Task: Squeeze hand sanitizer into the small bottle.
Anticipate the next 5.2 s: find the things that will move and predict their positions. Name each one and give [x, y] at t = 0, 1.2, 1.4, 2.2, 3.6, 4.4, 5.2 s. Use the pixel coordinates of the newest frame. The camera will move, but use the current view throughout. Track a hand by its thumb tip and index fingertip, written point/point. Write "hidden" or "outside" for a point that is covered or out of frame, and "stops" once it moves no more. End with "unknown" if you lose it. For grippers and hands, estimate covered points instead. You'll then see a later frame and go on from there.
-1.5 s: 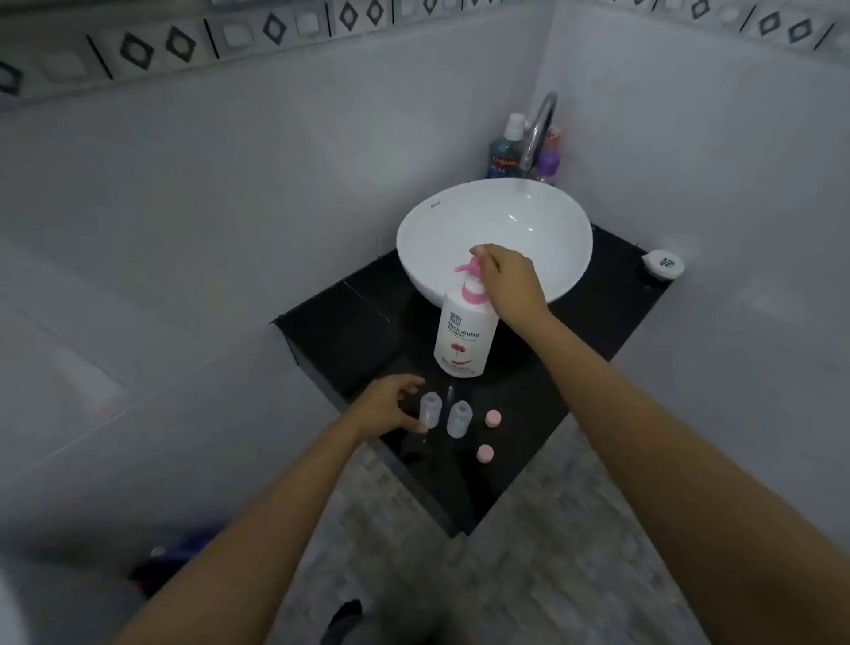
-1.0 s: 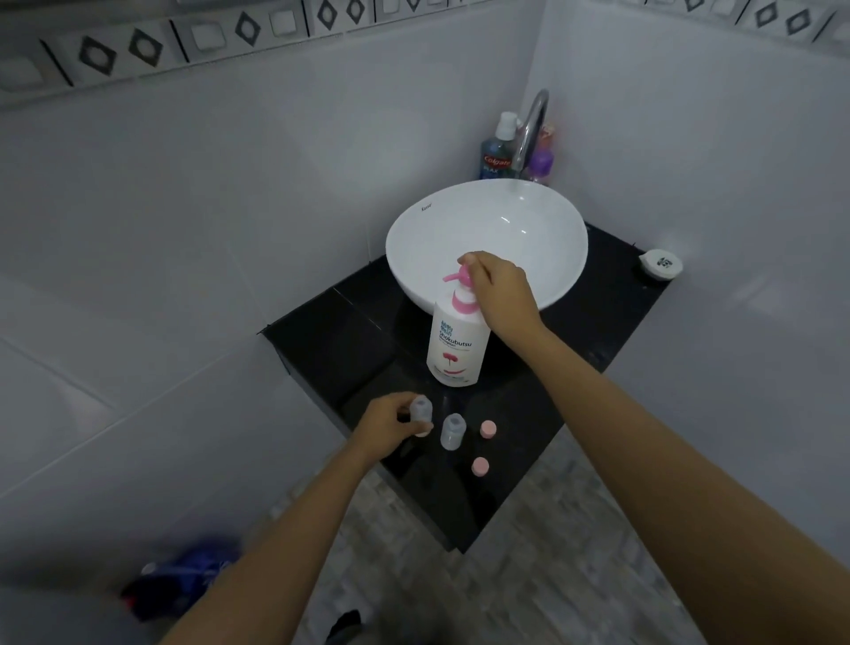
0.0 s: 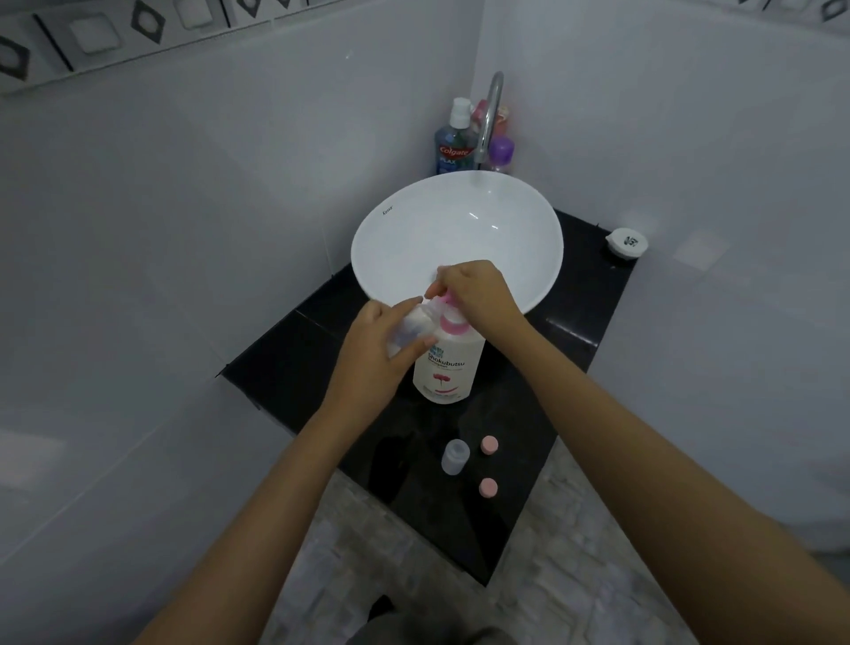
left hand: [433, 329]/[420, 292] [428, 339]/[412, 311] [427, 334]/[411, 305] [426, 338]/[412, 311] [423, 337]/[413, 309] [423, 330]/[415, 303] [438, 333]/[424, 305]
right hand: [446, 273]/[429, 299] [431, 275]/[414, 304] [435, 262]/[418, 296] [432, 269]/[415, 295] [437, 273]/[418, 298] [437, 263]/[418, 288] [435, 259]/[425, 280]

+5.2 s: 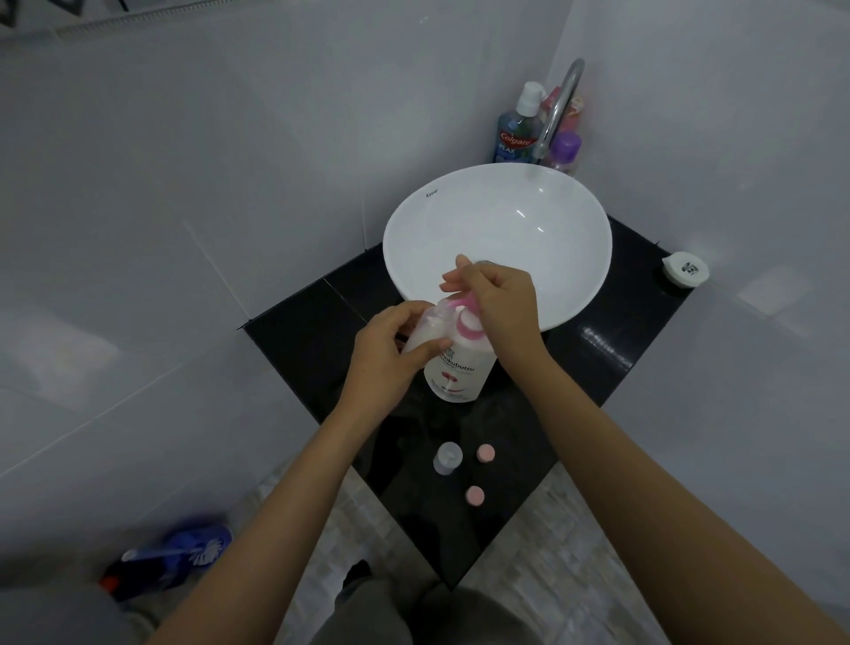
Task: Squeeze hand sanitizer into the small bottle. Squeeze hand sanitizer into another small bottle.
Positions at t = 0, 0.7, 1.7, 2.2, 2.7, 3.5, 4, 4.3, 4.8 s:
small clear plastic bottle: [429, 328] [430, 327] [412, 435] [410, 454] stops
small clear plastic bottle: [448, 459] [448, 459] [448, 459] [448, 459] [447, 459] [412, 351] [416, 319] stops
left hand: [450, 336]/[441, 304] [448, 335]/[437, 306] [430, 453]/[421, 426] [424, 473]/[414, 447] [457, 475]/[449, 417] [418, 337]/[413, 309] [434, 324]/[432, 291] [430, 323]/[427, 284] [440, 326]/[430, 290]
right hand: [462, 258]/[448, 278] [462, 266]/[446, 287] [485, 261]/[455, 283] [481, 262]/[453, 287] [477, 262]/[450, 290] [475, 258]/[449, 285] [465, 262]/[444, 288] stops

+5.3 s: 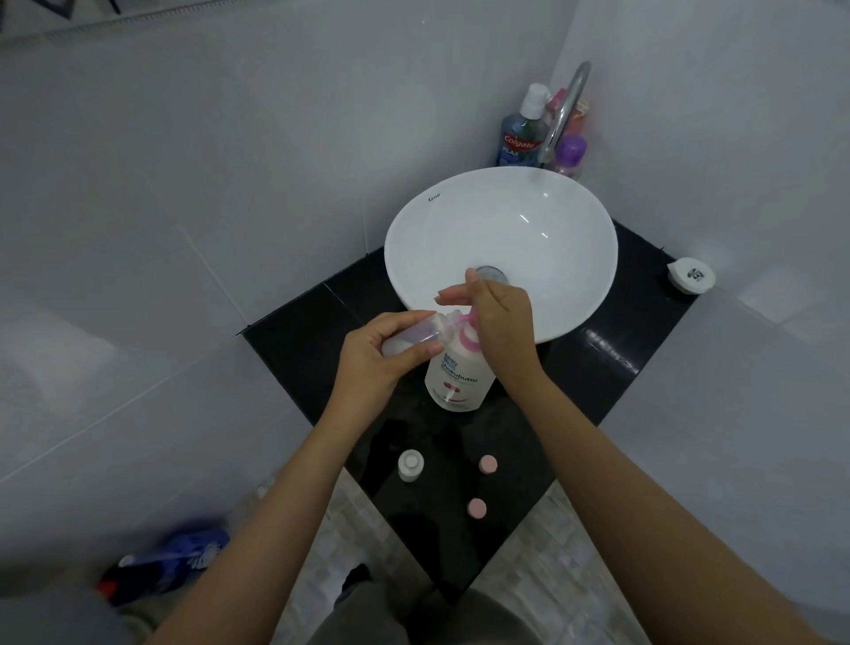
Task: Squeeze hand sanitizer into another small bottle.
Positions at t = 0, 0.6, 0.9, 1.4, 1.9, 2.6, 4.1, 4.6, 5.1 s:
small clear plastic bottle: [416, 335] [417, 341] [420, 334] [419, 334] [420, 336] [422, 333] [429, 340] [420, 341] [418, 356]
right hand: [473, 274]/[443, 295] [469, 284]/[443, 302] [476, 275]/[446, 291] [474, 278]/[447, 290] [473, 280]/[445, 292] [470, 278]/[447, 292] [477, 270]/[451, 292] [480, 268]/[452, 288] [506, 274]/[481, 275]

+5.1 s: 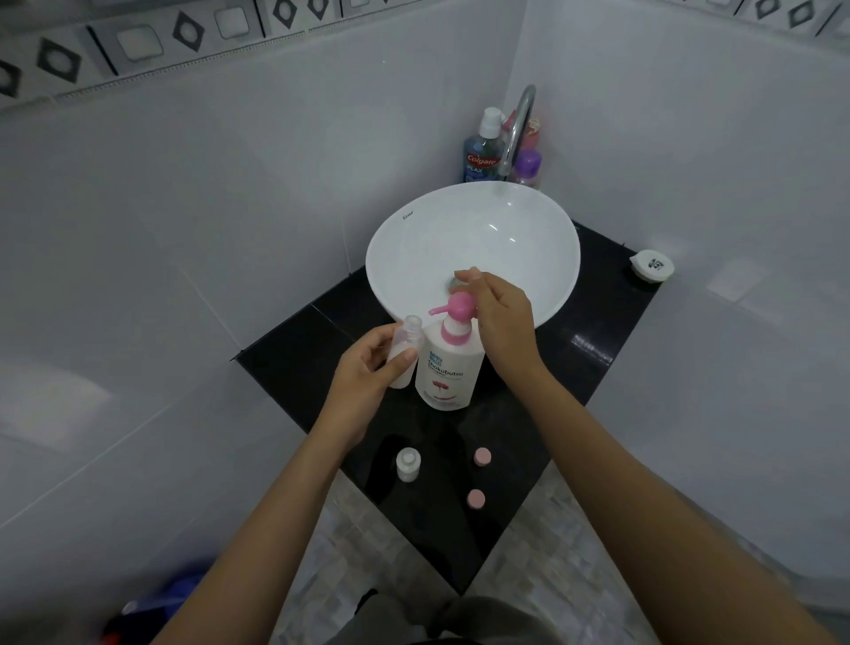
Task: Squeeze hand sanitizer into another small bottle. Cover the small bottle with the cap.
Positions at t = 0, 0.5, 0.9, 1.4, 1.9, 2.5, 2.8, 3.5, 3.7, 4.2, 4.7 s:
small clear plastic bottle: [404, 351] [413, 414] [417, 432] [423, 428] [440, 429] [450, 423] [450, 423] [450, 427] [451, 430] [450, 427] [444, 419]
small pink cap: [482, 456] [482, 456] [479, 455] [479, 404] [479, 417] [488, 414] [489, 411] [489, 416] [488, 420] [490, 417] [479, 405]
left hand: [413, 350]/[412, 323] [422, 411]/[423, 381] [428, 433]/[427, 407] [432, 429]/[433, 402] [453, 429]/[455, 404] [460, 424]/[464, 403] [462, 421]/[465, 400] [462, 424]/[465, 403] [462, 427]/[466, 405] [462, 425]/[466, 404] [454, 415]/[457, 392]
right hand: [475, 270]/[453, 274] [486, 408]/[488, 417] [470, 449]/[485, 447] [482, 409]/[477, 390] [482, 420]/[475, 398] [491, 412]/[484, 399] [492, 406]/[485, 390] [488, 406]/[483, 402] [488, 399]/[485, 401] [477, 413]/[485, 411] [481, 397]/[474, 398]

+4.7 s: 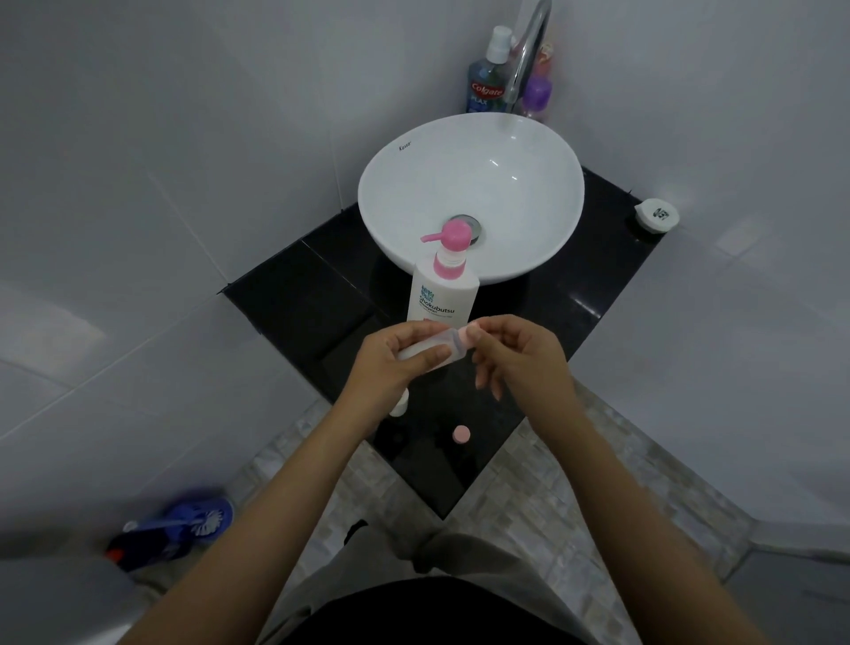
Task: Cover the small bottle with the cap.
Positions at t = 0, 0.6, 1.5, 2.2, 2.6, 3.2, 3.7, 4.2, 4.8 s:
small clear plastic bottle: [400, 404] [400, 404] [396, 398] [381, 370] [407, 368] [424, 368] stops
small clear plastic bottle: [433, 350] [441, 361] [431, 399] stops
small pink cap: [469, 335] [462, 345] [435, 387] stops
small pink cap: [461, 435] [461, 435] [461, 435] [459, 433] [468, 343] stops
left hand: [443, 347]/[448, 325] [427, 365]/[425, 327] [404, 426]/[402, 380] [385, 376]/[387, 351] [408, 367]/[417, 343] [424, 362]/[440, 345] [429, 359]/[446, 346] stops
right hand: [472, 329]/[464, 331] [455, 345]/[455, 332] [447, 399]/[451, 357] [455, 434]/[459, 425] [474, 348]/[467, 326] [467, 349]/[459, 335] [469, 334]/[473, 345] [471, 346]/[467, 330] [475, 337]/[470, 321]

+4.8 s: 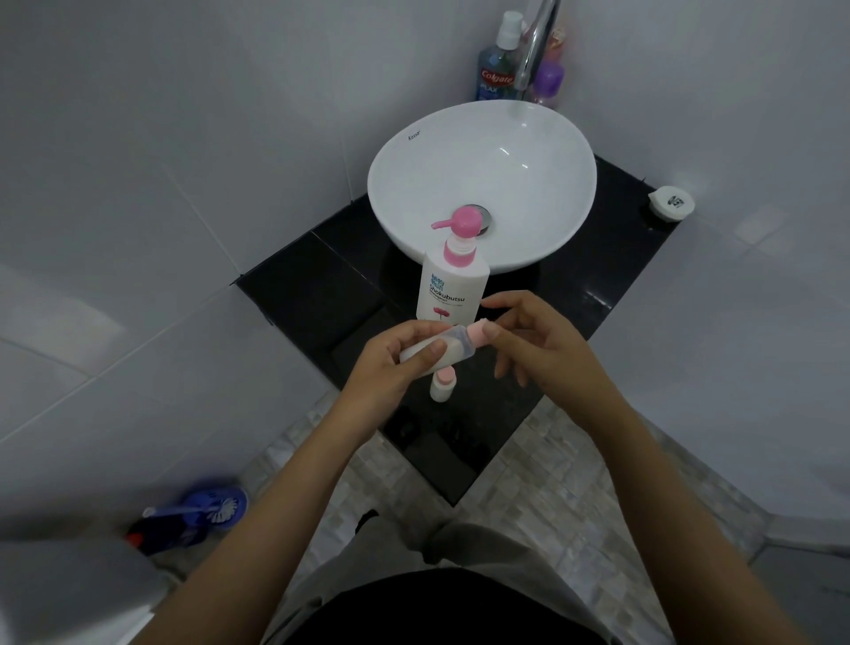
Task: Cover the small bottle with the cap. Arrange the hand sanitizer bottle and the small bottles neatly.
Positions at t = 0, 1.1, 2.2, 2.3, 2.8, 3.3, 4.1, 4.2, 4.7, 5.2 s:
white pump bottle with pink pump: [453, 290] [453, 290] [453, 290] [453, 290] [453, 290] [453, 290] [450, 286] [448, 288] [331, 230] [247, 220]
small clear plastic bottle: [440, 350] [434, 356] [424, 359] [417, 358] [414, 377] stops
small pink cap: [481, 332] [472, 332] [435, 326] [422, 329] [412, 362] stops
left hand: [442, 342]/[454, 328] [438, 352]/[451, 330] [435, 364]/[435, 330] [427, 363]/[425, 328] [419, 386]/[418, 360] [400, 396]/[410, 358] [430, 306]/[435, 271] [430, 307]/[435, 275] [330, 259]/[318, 234] [251, 246]/[236, 240]
right hand: [485, 323]/[481, 307] [472, 324]/[465, 328] [463, 325]/[463, 311] [472, 325]/[469, 316] [489, 336]/[481, 336] [492, 344]/[488, 345] [455, 313]/[465, 289] [454, 314]/[464, 291] [363, 258]/[357, 232] [282, 233]/[267, 209]

